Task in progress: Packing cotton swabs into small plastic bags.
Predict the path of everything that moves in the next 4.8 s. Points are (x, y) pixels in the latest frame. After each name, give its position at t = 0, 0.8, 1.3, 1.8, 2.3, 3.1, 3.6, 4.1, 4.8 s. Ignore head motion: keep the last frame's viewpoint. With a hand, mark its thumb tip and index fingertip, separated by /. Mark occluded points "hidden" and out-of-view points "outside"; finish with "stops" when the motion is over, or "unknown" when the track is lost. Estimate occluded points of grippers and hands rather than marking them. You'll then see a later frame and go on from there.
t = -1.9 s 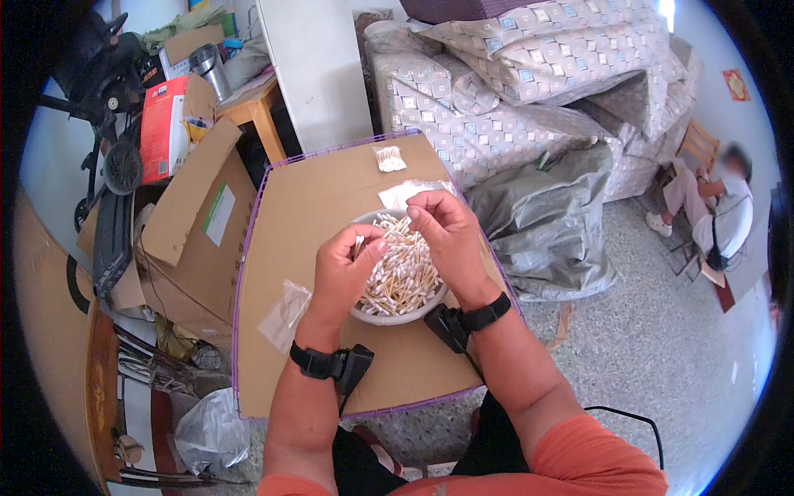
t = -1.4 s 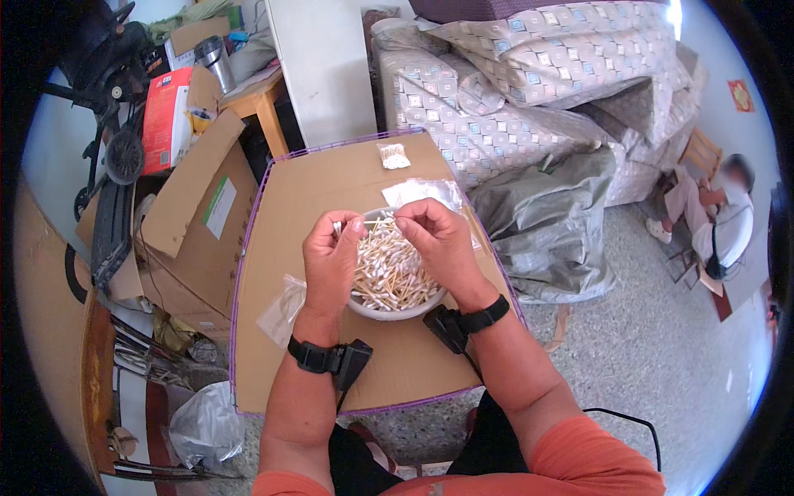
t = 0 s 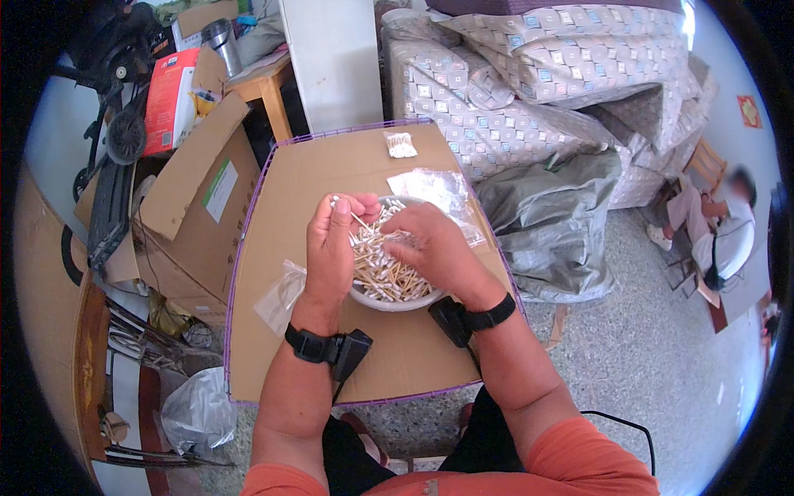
bunch of cotton swabs: (334, 202) (343, 205) (344, 205) (354, 208) (368, 217) (348, 213) (366, 218) (346, 212) (342, 205)
wooden cotton swab: hidden hidden hidden (403, 201) (406, 206) (380, 204) (404, 205) (376, 204) (355, 217)
left hand: (342, 197)/(363, 208) (352, 201)/(367, 197) (356, 202)/(370, 199) (364, 206)/(377, 203) (380, 215)/(389, 213) (371, 211)/(375, 205) (384, 217)/(387, 214) (373, 208)/(377, 208) (351, 201)/(360, 201)
right hand: (392, 244)/(392, 231) (396, 249)/(395, 240) (397, 246)/(398, 238) (412, 208)/(419, 203) (416, 204)/(424, 201) (408, 210)/(413, 209) (417, 205)/(422, 198) (410, 211)/(413, 206) (392, 253)/(390, 240)

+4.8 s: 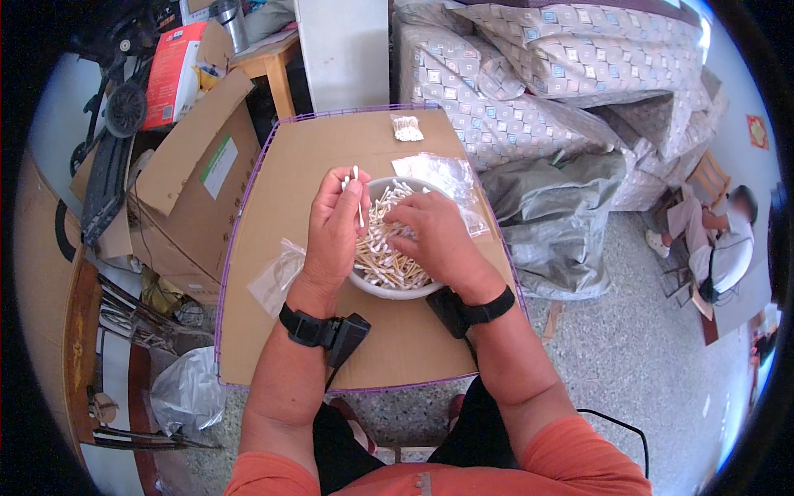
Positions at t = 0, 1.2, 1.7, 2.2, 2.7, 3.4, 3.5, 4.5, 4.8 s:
bunch of cotton swabs: (346, 185) (353, 184) (351, 185) (349, 184) (349, 190) (366, 201) (366, 201) (350, 183) (340, 196)
wooden cotton swab: hidden hidden hidden hidden (399, 184) (415, 190) (415, 189) (399, 182) (400, 194)
left hand: (355, 180)/(365, 181) (364, 183)/(375, 168) (362, 183)/(376, 179) (359, 181)/(374, 178) (368, 183)/(377, 178) (392, 201)/(394, 200) (391, 200)/(394, 200) (373, 175)/(378, 176) (371, 188)/(380, 189)
right hand: (394, 237)/(393, 224) (399, 222)/(401, 219) (399, 227)/(402, 226) (403, 214)/(407, 214) (413, 196)/(420, 195) (419, 192)/(426, 182) (419, 193)/(425, 183) (414, 196)/(418, 190) (422, 208)/(428, 207)

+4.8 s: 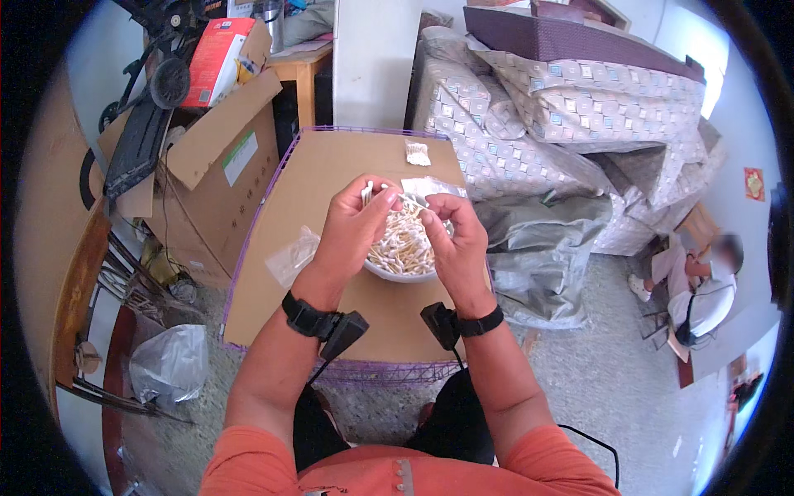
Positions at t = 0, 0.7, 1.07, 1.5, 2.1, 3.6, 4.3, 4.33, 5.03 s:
bunch of cotton swabs: (366, 195) (343, 336) (345, 354) (347, 363) (352, 358) (329, 290) (327, 286) (328, 284) (317, 280)
wooden cotton swab: (411, 201) (387, 336) (373, 361) (365, 377) hidden hidden hidden hidden hidden
wooden cotton swab: hidden hidden hidden hidden hidden hidden (402, 267) (403, 269) (392, 286)
wooden cotton swab: hidden hidden hidden hidden hidden hidden (384, 311) (378, 339) (378, 339)
left hand: (391, 193)/(396, 194) (374, 338)/(377, 332) (369, 358)/(374, 344) (360, 364)/(378, 371) (363, 359)/(379, 363) (330, 294)/(327, 290) (329, 290)/(325, 286) (329, 289)/(325, 285) (329, 281)/(327, 277)
right hand: (425, 213)/(429, 214) (404, 347)/(405, 349) (384, 378)/(381, 386) (377, 389)/(377, 393) (381, 390)/(383, 343) (409, 213)/(410, 213) (413, 275)/(416, 273) (412, 280)/(415, 278) (397, 299)/(399, 298)

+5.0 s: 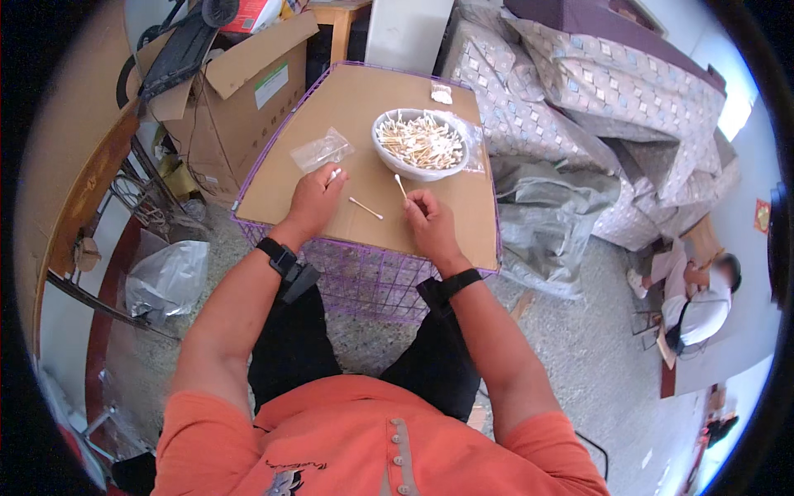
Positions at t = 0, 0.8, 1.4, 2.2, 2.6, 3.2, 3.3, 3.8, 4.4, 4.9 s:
bunch of cotton swabs: (335, 175) (358, 184) (378, 210) (360, 196) stops
wooden cotton swab: (403, 191) (393, 199) (402, 203) (391, 210) stops
left hand: (346, 176)/(344, 175) (386, 187)/(390, 187) (393, 215)/(391, 211) (386, 203)/(389, 200) (383, 199)/(387, 197) (388, 201)/(392, 198) (387, 199)/(392, 197) stops
right hand: (406, 203)/(408, 204) (402, 208)/(404, 205) (402, 209)/(405, 207) (390, 217)/(395, 214) (394, 215)/(397, 211) (395, 215)/(397, 213) (396, 215)/(399, 212) (397, 216)/(401, 214) (395, 216)/(397, 211) (385, 223)/(389, 205)

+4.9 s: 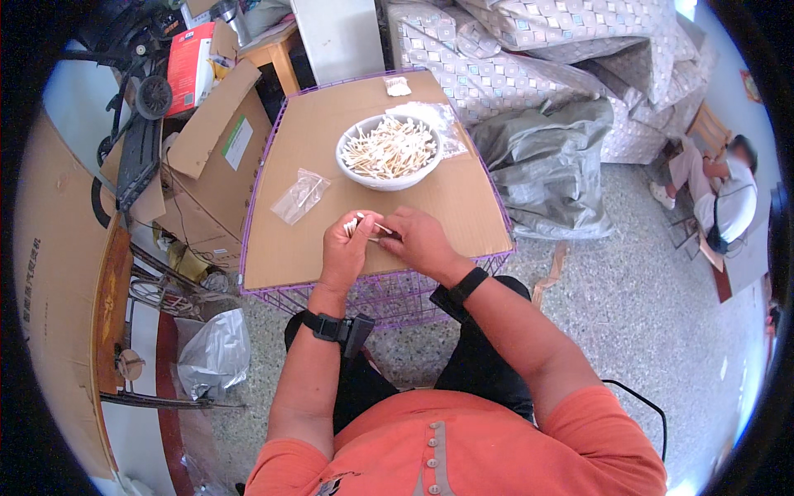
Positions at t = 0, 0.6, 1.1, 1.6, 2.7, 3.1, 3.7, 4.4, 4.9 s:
bunch of cotton swabs: (350, 227) (352, 227) (348, 224) (325, 220) (319, 219) (316, 220) (349, 225) stops
wooden cotton swab: (383, 228) (383, 229) (377, 223) (348, 215) hidden hidden hidden hidden hidden
wooden cotton swab: (373, 239) (373, 239) (373, 239) (368, 239) (363, 242) (382, 215) (378, 224) stops
left hand: (370, 217)/(378, 220) (371, 216)/(380, 218) (366, 213)/(378, 217) (341, 208)/(356, 215) (326, 209)/(339, 206) (329, 213)/(341, 212) (366, 223)/(365, 222) (370, 228)/(365, 228) (365, 225)/(361, 227)
right hand: (384, 242)/(381, 223) (384, 240)/(384, 228) (384, 236)/(387, 230) (384, 238)/(387, 230) (383, 238)/(386, 232) (396, 223)/(395, 216) (391, 229)/(391, 224) (395, 221)/(397, 219) (388, 231)/(389, 226)

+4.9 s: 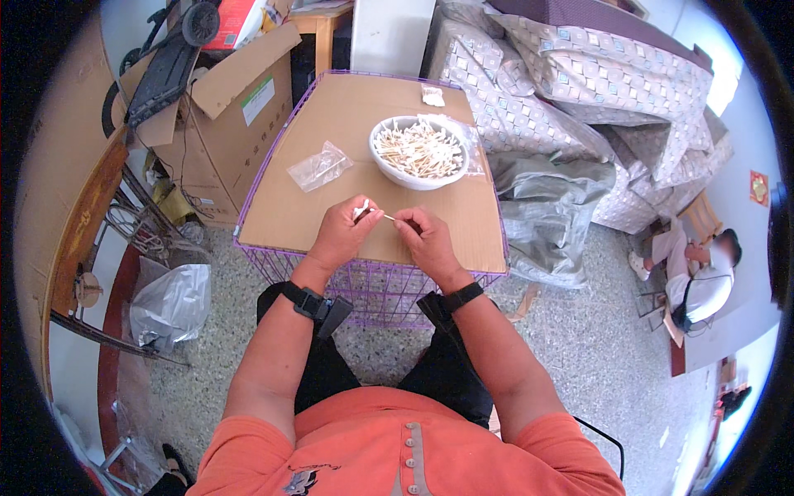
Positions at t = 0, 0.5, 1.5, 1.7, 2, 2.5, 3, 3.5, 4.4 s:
bunch of cotton swabs: (361, 211) (362, 213) (363, 213) (363, 213) (363, 214) (362, 213) (363, 213) (360, 212) (363, 266)
wooden cotton swab: (391, 218) (389, 220) (387, 221) (388, 221) (389, 223) (395, 215) (392, 222) (389, 220) (402, 282)
left hand: (379, 213)/(373, 215) (379, 212)/(370, 217) (379, 212)/(369, 216) (380, 214)/(372, 215) (381, 214)/(373, 215) (382, 218)/(376, 217) (381, 215)/(377, 216) (378, 214)/(376, 214) (381, 252)/(403, 266)
right hand: (397, 225)/(399, 221) (397, 226)/(400, 224) (395, 228)/(400, 228) (395, 228)/(400, 227) (394, 229)/(400, 227) (400, 224)/(405, 223) (396, 229)/(402, 225) (397, 227)/(400, 224) (406, 295)/(394, 291)

